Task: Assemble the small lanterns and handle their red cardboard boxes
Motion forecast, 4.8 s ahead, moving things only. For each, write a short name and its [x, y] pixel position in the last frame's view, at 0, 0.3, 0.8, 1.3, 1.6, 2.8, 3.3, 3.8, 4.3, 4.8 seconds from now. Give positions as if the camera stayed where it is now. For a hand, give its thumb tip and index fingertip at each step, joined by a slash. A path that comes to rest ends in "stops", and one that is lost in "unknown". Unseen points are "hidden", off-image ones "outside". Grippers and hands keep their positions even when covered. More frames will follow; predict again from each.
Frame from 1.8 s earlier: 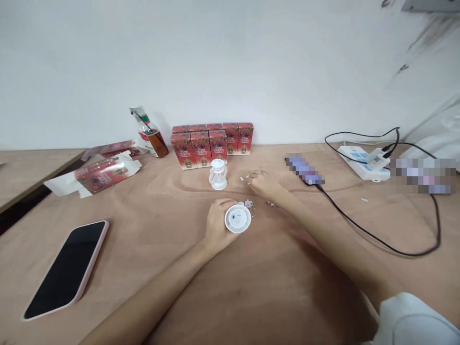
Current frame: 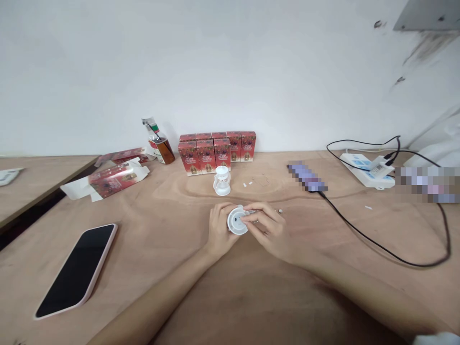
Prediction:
small white lantern: [238, 220] [238, 221] [239, 222] [241, 224] [226, 210] [227, 200] [229, 202] [229, 205] [232, 209] [231, 208]
thin wire lantern handle: hidden hidden hidden hidden [247, 217] [256, 207] [257, 208] [255, 211] stops
left hand: [244, 222]/[239, 209] [245, 222]/[240, 210] [245, 223]/[241, 213] [245, 224]/[241, 213] [236, 213]/[226, 201] [219, 195]/[218, 195] [222, 197]/[221, 195] [221, 195]/[228, 198] [225, 199]/[229, 199] [223, 198]/[227, 199]
right hand: [250, 221]/[242, 222] [250, 221]/[242, 222] [252, 226]/[242, 228] [248, 221]/[247, 215] [251, 217]/[249, 208] [264, 201]/[258, 205] [265, 202]/[258, 205] [261, 206]/[256, 206] [261, 207]/[256, 211] [262, 209]/[255, 211]

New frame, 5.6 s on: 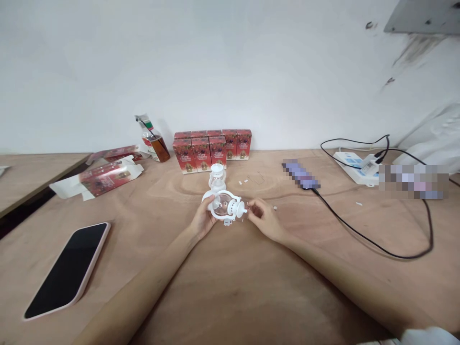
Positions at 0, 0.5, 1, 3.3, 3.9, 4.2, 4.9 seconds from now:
small white lantern: [225, 206] [234, 194] [224, 193] [247, 191] stops
red cardboard box: [104, 178] [104, 178] [104, 178] [187, 145] [221, 146] [210, 145] [220, 156]
left hand: [216, 196]/[222, 195] [231, 206]/[226, 198] [229, 207]/[223, 193] [182, 160]/[165, 133] [206, 146]/[206, 129] [220, 159]/[205, 127] [224, 181]/[230, 157]
right hand: [249, 211]/[247, 211] [259, 171]/[257, 165] [236, 214]/[230, 217] [229, 141]/[236, 125] [242, 147]/[244, 136] [236, 153]/[225, 155] [244, 144]/[245, 143]

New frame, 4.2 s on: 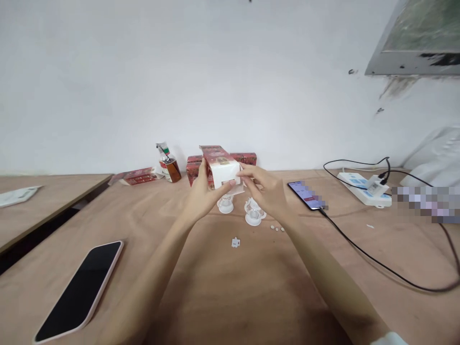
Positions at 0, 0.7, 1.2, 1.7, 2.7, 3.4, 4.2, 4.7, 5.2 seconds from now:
red cardboard box: [221, 169] [230, 179] [230, 187] [230, 187] [227, 188] [223, 192] [228, 198] [230, 203] [222, 173]
left hand: [232, 182]/[219, 155] [236, 203]/[241, 181] [244, 209]/[249, 179] [235, 203]/[245, 182] [238, 199]/[234, 166] [231, 195]/[230, 185] [236, 205]/[238, 187] [245, 215]/[233, 195] [208, 201]/[190, 156]
right hand: [246, 178]/[236, 179] [254, 171]/[254, 169] [255, 172]/[244, 168] [256, 175]/[249, 180] [255, 178]/[247, 174] [242, 190]/[241, 182] [236, 195]/[240, 189] [235, 204]/[233, 182] [232, 188]/[230, 175]

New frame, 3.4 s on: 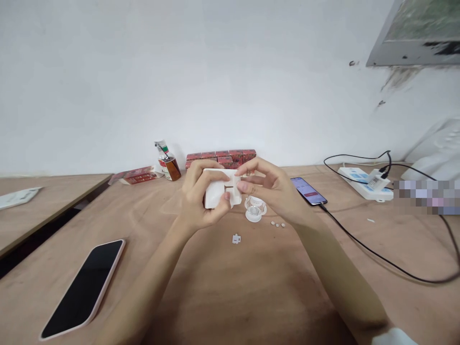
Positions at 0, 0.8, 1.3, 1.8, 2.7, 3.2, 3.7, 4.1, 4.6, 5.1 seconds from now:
small white lantern: [254, 208] [254, 208] [254, 208] [254, 208] [253, 208] [256, 219] [253, 195] [265, 185] [269, 183] [255, 199]
red cardboard box: [221, 189] [226, 194] [229, 199] [220, 170] [215, 190] [220, 191] [243, 225] [253, 219] stops
left hand: [230, 192]/[228, 181] [235, 201]/[236, 183] [243, 211]/[232, 191] [205, 197]/[187, 153] [219, 199]/[203, 163] [221, 200]/[212, 173] [251, 222]/[246, 186] [258, 223]/[249, 195] [257, 221]/[244, 192] [259, 224]/[248, 190]
right hand: [240, 186]/[239, 178] [235, 192]/[238, 185] [233, 201]/[232, 179] [230, 184]/[228, 171] [255, 215]/[247, 195] [261, 223]/[243, 213] [270, 211]/[258, 177] [276, 195]/[271, 167] [274, 190]/[275, 166] [256, 206]/[251, 189]

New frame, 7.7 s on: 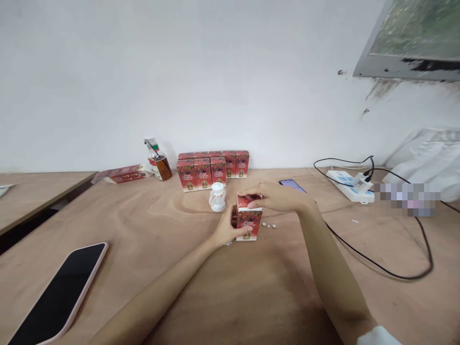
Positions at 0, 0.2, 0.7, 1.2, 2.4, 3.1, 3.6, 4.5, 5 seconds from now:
small white lantern: [217, 197] [217, 197] [217, 197] [217, 197] [217, 197] [213, 196] [218, 192] [232, 211] [226, 216]
red cardboard box: [249, 219] [249, 219] [249, 221] [250, 221] [242, 169] [234, 172] stops
silver button battery: [264, 224] [264, 224] [264, 224] [264, 224] [264, 224] [264, 224] [257, 221] [247, 217] [245, 221]
left hand: [253, 229]/[245, 206] [253, 229]/[244, 207] [253, 233]/[246, 206] [253, 234]/[248, 205] [248, 224]/[245, 208] [231, 216]/[240, 213] [230, 201]/[240, 193] [227, 217]/[229, 202] [228, 221]/[228, 205]
right hand: [250, 206]/[238, 200] [249, 207]/[237, 202] [251, 225]/[237, 203] [242, 225]/[245, 215] [243, 176]/[244, 156] [266, 200]/[267, 185] [261, 237]/[264, 211] [246, 226]/[246, 219] [248, 222]/[246, 222]

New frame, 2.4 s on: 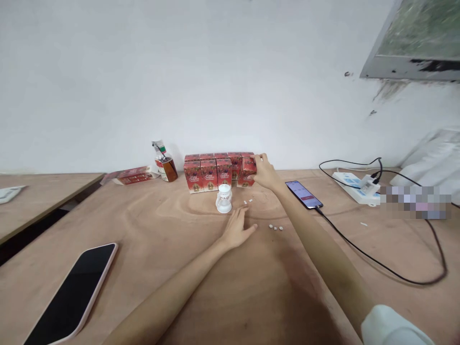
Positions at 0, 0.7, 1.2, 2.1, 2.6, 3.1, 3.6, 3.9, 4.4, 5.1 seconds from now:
small white lantern: [224, 198] [224, 198] [223, 194] [235, 215] [233, 219] [236, 221] [236, 220] [241, 223] [238, 222] [233, 216]
silver button battery: [271, 226] [271, 226] [265, 223] [254, 219] [252, 223] [249, 221] [247, 221] [240, 224] [239, 223] hidden
left hand: [256, 226]/[252, 210] [238, 218]/[247, 215] [237, 203]/[246, 195] [234, 218]/[236, 204] [236, 222]/[236, 207] [234, 223]/[239, 208] [234, 223]/[239, 207] [240, 227]/[245, 211] [240, 226]/[243, 210] [234, 219]/[237, 204]
right hand: [250, 177]/[250, 158] [273, 202]/[274, 186] [269, 239]/[271, 213] [254, 228]/[253, 221] [255, 224]/[253, 224] [249, 222]/[250, 223] [249, 223]/[247, 223] [244, 229]/[238, 227] [244, 227]/[238, 225] [255, 222]/[253, 223]

